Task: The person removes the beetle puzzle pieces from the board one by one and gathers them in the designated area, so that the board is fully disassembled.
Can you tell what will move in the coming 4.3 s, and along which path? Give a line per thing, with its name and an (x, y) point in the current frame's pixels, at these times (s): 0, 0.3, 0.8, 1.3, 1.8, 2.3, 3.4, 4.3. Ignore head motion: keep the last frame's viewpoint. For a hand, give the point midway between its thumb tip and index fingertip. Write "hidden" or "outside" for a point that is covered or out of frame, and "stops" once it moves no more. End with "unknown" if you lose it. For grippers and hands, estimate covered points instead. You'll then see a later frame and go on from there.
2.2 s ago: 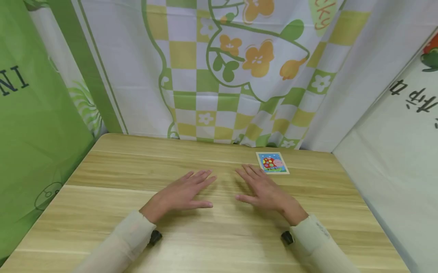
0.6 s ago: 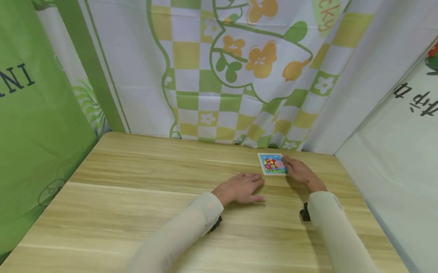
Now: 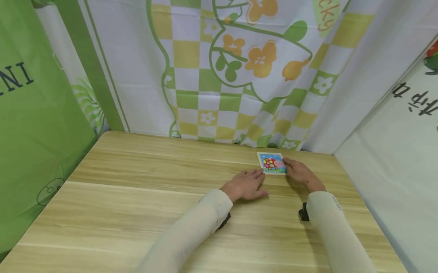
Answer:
wooden beetle puzzle board: (273, 164) (273, 163) (271, 165) (261, 172) (247, 180) (230, 185) (220, 190) (222, 190)
right hand: (286, 160) (286, 161) (284, 164) (276, 171) (263, 179) (250, 186) (239, 188) (234, 185)

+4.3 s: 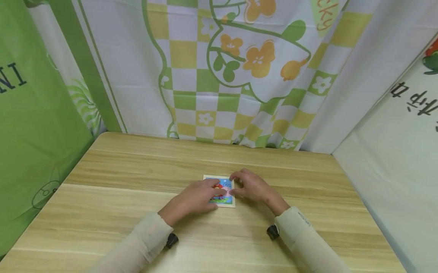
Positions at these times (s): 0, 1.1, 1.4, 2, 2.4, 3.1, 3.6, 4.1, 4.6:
blue corner puzzle piece: (228, 183) (227, 182) (227, 182) (227, 183) (227, 183) (228, 182) (228, 182) (240, 179) (257, 179)
right hand: (233, 186) (233, 186) (233, 186) (231, 185) (231, 186) (231, 184) (233, 178) (244, 173) (261, 173)

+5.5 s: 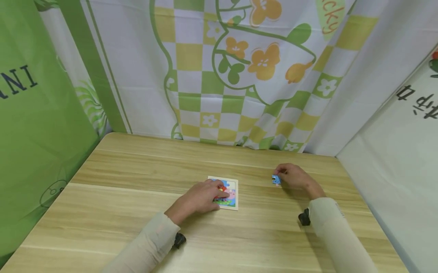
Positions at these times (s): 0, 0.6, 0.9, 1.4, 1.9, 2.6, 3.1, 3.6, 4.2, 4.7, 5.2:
right hand: (278, 174) (285, 174) (285, 175) (280, 174) (252, 179) (234, 187) (233, 187) (233, 186) (232, 182) stops

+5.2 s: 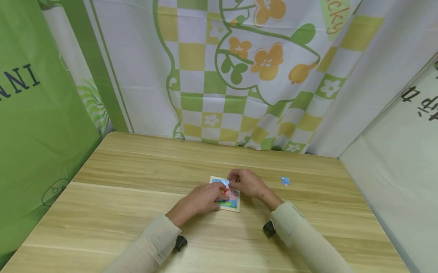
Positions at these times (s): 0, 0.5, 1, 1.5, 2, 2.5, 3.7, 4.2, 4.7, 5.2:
blue edge puzzle piece: (225, 183) (226, 182) (225, 181) (229, 181) (249, 180) (263, 177) stops
right hand: (232, 183) (232, 183) (231, 180) (236, 178) (257, 176) (270, 173) (271, 174) (270, 173) (251, 176) (232, 185)

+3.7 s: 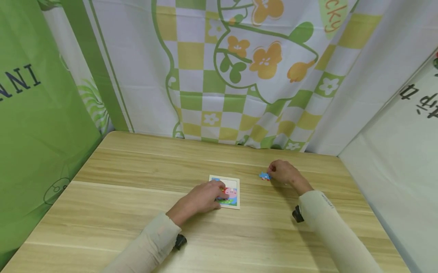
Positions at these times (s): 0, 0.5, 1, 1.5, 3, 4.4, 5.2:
blue corner puzzle piece with red and yellow tabs: (216, 180) (216, 180) (216, 180) (216, 180) (215, 182) (246, 174) (251, 175)
right hand: (271, 173) (269, 172) (250, 174) (231, 184) (222, 185) (252, 176) (256, 178)

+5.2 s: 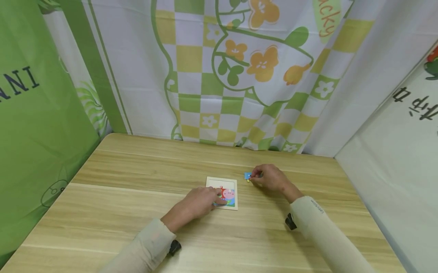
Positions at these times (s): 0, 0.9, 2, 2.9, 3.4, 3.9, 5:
pink puzzle piece: (230, 194) (230, 194) (230, 194) (230, 193) (230, 193) (230, 193) (259, 187)
right hand: (254, 179) (247, 181) (236, 194) (236, 193) (237, 190) (237, 189) (266, 184)

